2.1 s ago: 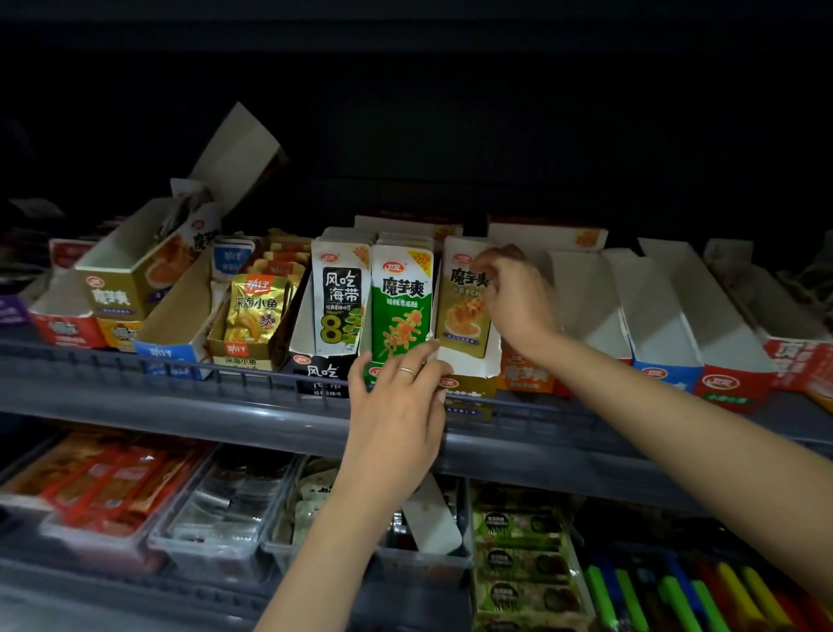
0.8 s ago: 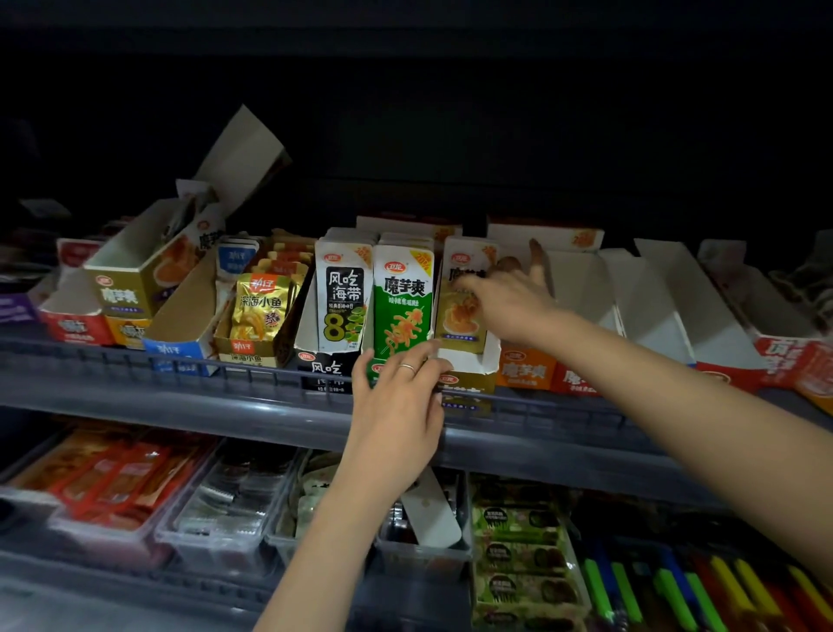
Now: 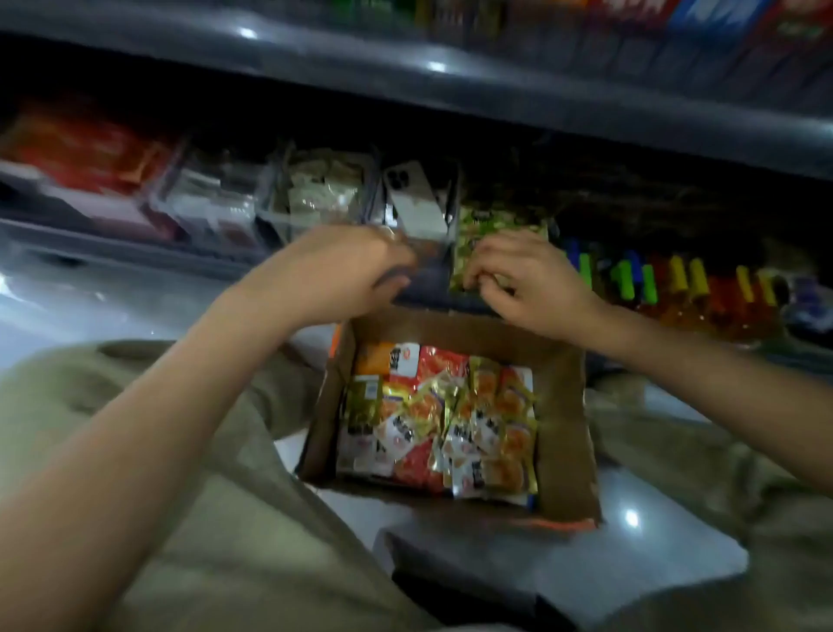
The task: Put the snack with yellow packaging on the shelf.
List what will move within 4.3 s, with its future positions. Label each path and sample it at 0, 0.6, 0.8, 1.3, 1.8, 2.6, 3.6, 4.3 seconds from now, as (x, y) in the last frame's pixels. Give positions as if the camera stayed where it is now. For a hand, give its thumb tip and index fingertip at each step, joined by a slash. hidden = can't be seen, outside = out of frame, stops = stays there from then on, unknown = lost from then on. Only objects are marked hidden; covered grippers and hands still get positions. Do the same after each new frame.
yellow konjac snack packet: (407, 424) (408, 430) (405, 431) (402, 388) (340, 327) (351, 308) hidden hidden
yellow konjac snack packet: (359, 420) (359, 420) (359, 420) (359, 420) (359, 420) (386, 424) (604, 85) outside
left hand: (410, 272)/(415, 261) (344, 377)/(354, 376) (348, 375)/(359, 373) (355, 404)/(364, 383) (322, 368)/(344, 335) (333, 356)/(357, 314) (524, 178)/(552, 90) (546, 117)/(545, 56)
right hand: (479, 278)/(468, 286) (440, 460)/(413, 433) (418, 444)/(397, 400) (418, 384)/(402, 385) (394, 425)/(379, 389) (421, 470)/(404, 460) (606, 91)/(599, 92) (588, 25)/outside

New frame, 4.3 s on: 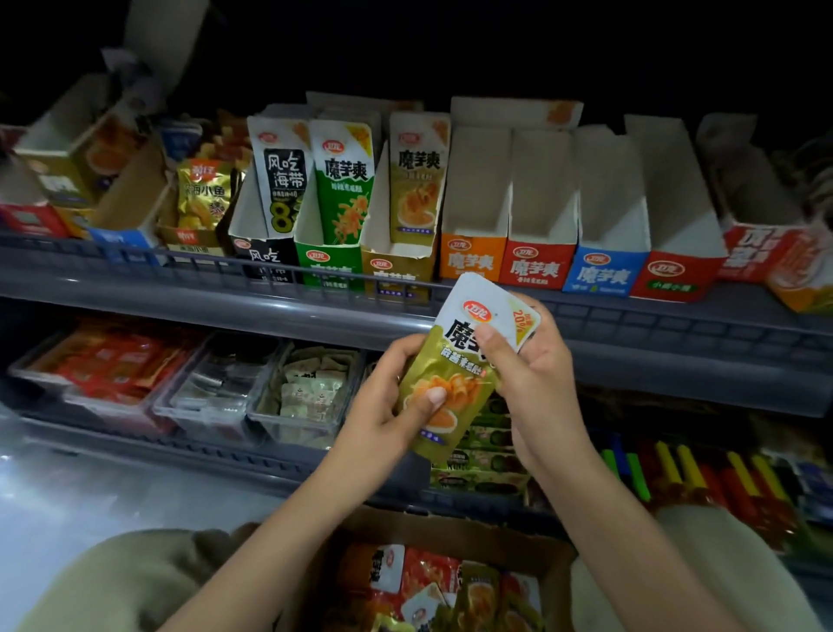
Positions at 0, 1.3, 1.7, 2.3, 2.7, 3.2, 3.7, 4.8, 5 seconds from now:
yellow konjac snack packet: (463, 365) (396, 194) (409, 184) (413, 178) (413, 179) (411, 176) (402, 181) hidden hidden
left hand: (451, 386)/(446, 339) (372, 270)/(384, 259) (369, 275)/(381, 258) (376, 281)/(388, 256) (375, 280)/(388, 257) (374, 283)/(387, 257) (358, 334)/(379, 301) (325, 614)/(339, 596) (326, 609)/(344, 589)
right hand: (475, 319)/(492, 292) (399, 186)/(399, 146) (421, 170)/(440, 133) (418, 183)/(405, 152) (415, 204)/(413, 198) (408, 210)/(394, 179) (413, 210)/(394, 201) outside outside

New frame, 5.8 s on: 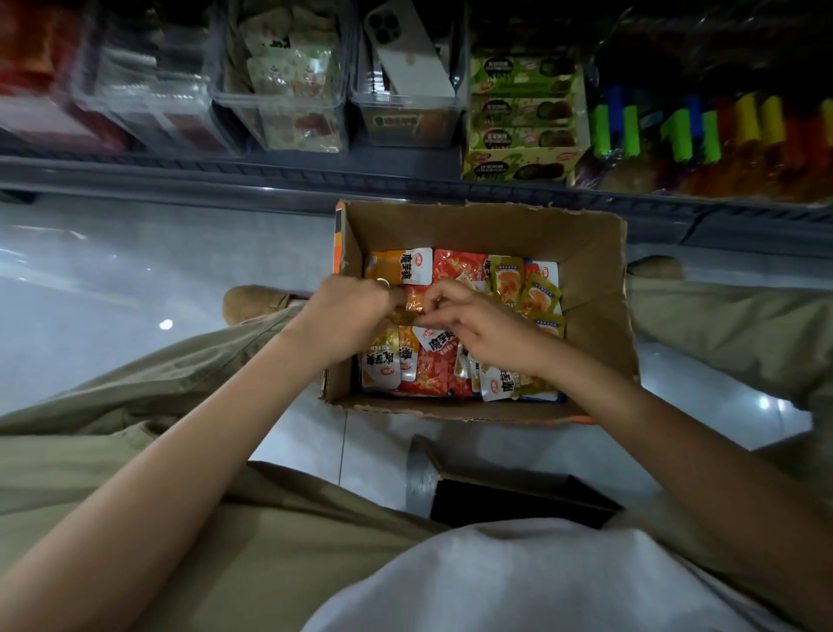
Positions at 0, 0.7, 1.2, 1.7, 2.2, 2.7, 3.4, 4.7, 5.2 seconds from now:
yellow konjac snack packet: (409, 305) (330, 225) (356, 216) hidden hidden hidden hidden hidden hidden
yellow konjac snack packet: (381, 357) (375, 341) (449, 296) (556, 169) outside hidden hidden outside hidden
left hand: (392, 310)/(406, 294) (300, 244)/(301, 203) (330, 237)/(349, 219) (515, 199)/(506, 167) (629, 19)/outside outside outside outside outside
right hand: (450, 321)/(413, 323) (383, 376)/(390, 375) (478, 280)/(457, 284) (582, 101)/(580, 67) outside unknown

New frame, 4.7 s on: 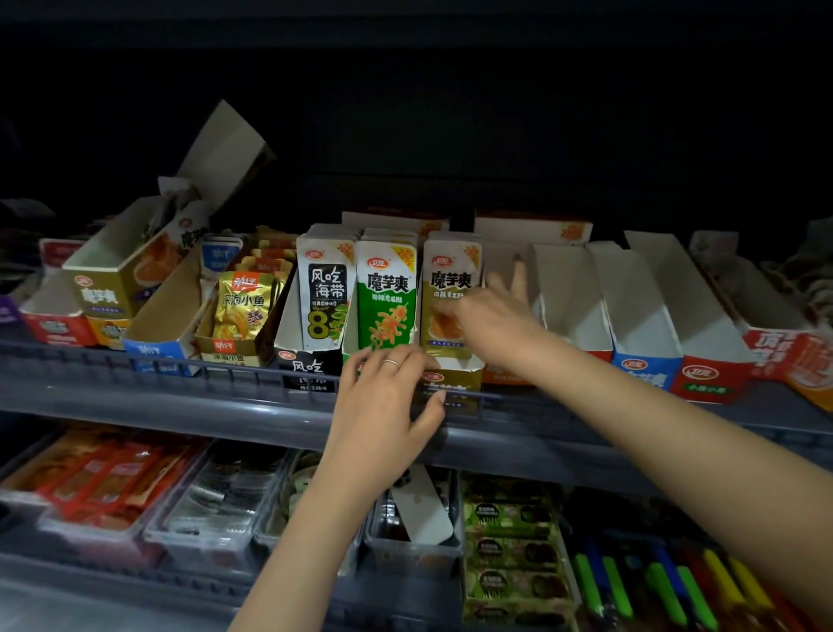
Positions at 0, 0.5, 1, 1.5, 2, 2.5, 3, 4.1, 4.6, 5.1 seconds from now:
yellow konjac snack packet: hidden hidden hidden hidden hidden hidden outside outside outside (546, 493)
left hand: (441, 387)/(436, 373) (425, 393)/(433, 360) (432, 608)/(433, 585) outside outside outside outside outside outside/(571, 588) (545, 492)/(547, 442)
right hand: (469, 318)/(433, 294) (459, 325)/(431, 292) (478, 533)/(468, 554) outside outside outside outside outside (593, 611)/(600, 592) (547, 470)/(555, 428)

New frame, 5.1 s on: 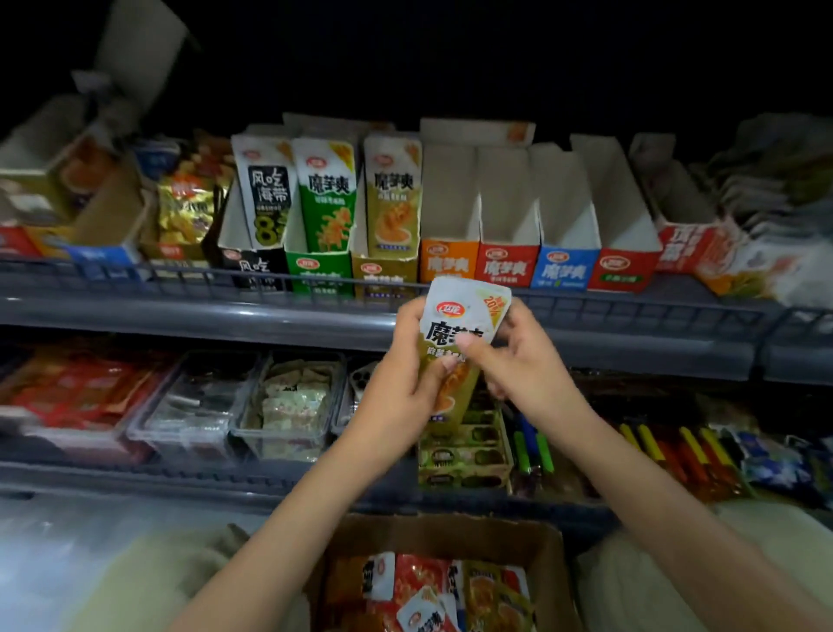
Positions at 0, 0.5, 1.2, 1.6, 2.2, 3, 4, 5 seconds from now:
yellow konjac snack packet: (456, 349) (430, 177) (387, 207) (391, 200) (389, 196) (389, 196) (387, 185) (387, 185)
left hand: (457, 350)/(455, 305) (366, 280)/(349, 223) (348, 264)/(359, 255) (347, 264)/(359, 254) (351, 269)/(360, 258) (349, 273)/(362, 257) (393, 409)/(409, 395) outside
right hand: (459, 332)/(467, 298) (434, 190)/(440, 166) (387, 196)/(399, 193) (394, 193)/(413, 173) (397, 186)/(421, 157) (395, 208)/(369, 191) (441, 303)/(423, 309) outside

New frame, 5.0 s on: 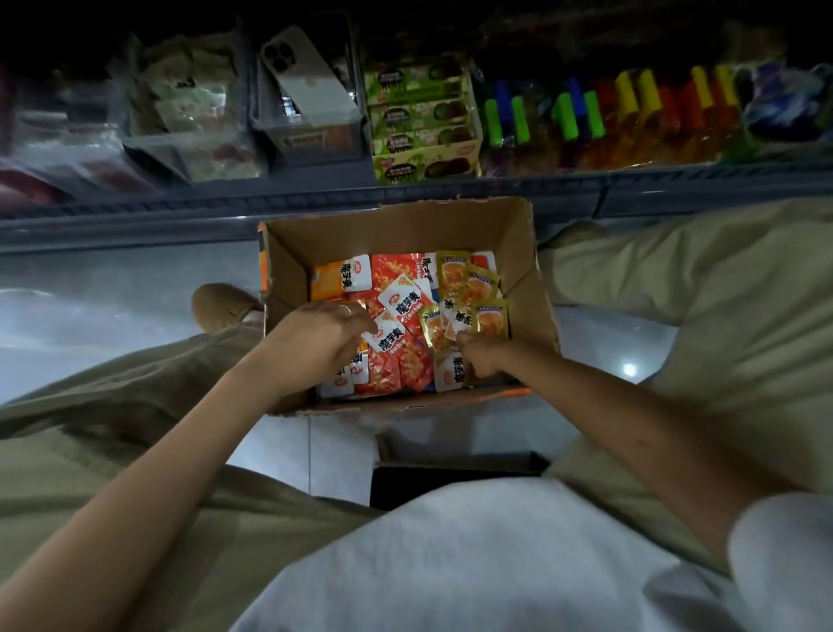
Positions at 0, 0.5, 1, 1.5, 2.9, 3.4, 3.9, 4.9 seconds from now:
yellow konjac snack packet: (466, 366) (382, 293) (371, 290) (357, 277) hidden hidden hidden hidden
yellow konjac snack packet: (491, 326) (491, 326) (491, 336) (464, 317) hidden hidden outside outside
left hand: (355, 339)/(375, 326) (387, 348)/(400, 315) (368, 327)/(379, 303) (365, 312)/(371, 286) outside outside outside outside
right hand: (479, 366)/(457, 338) (408, 307)/(387, 300) (491, 350)/(470, 338) (468, 334)/(466, 329) unknown

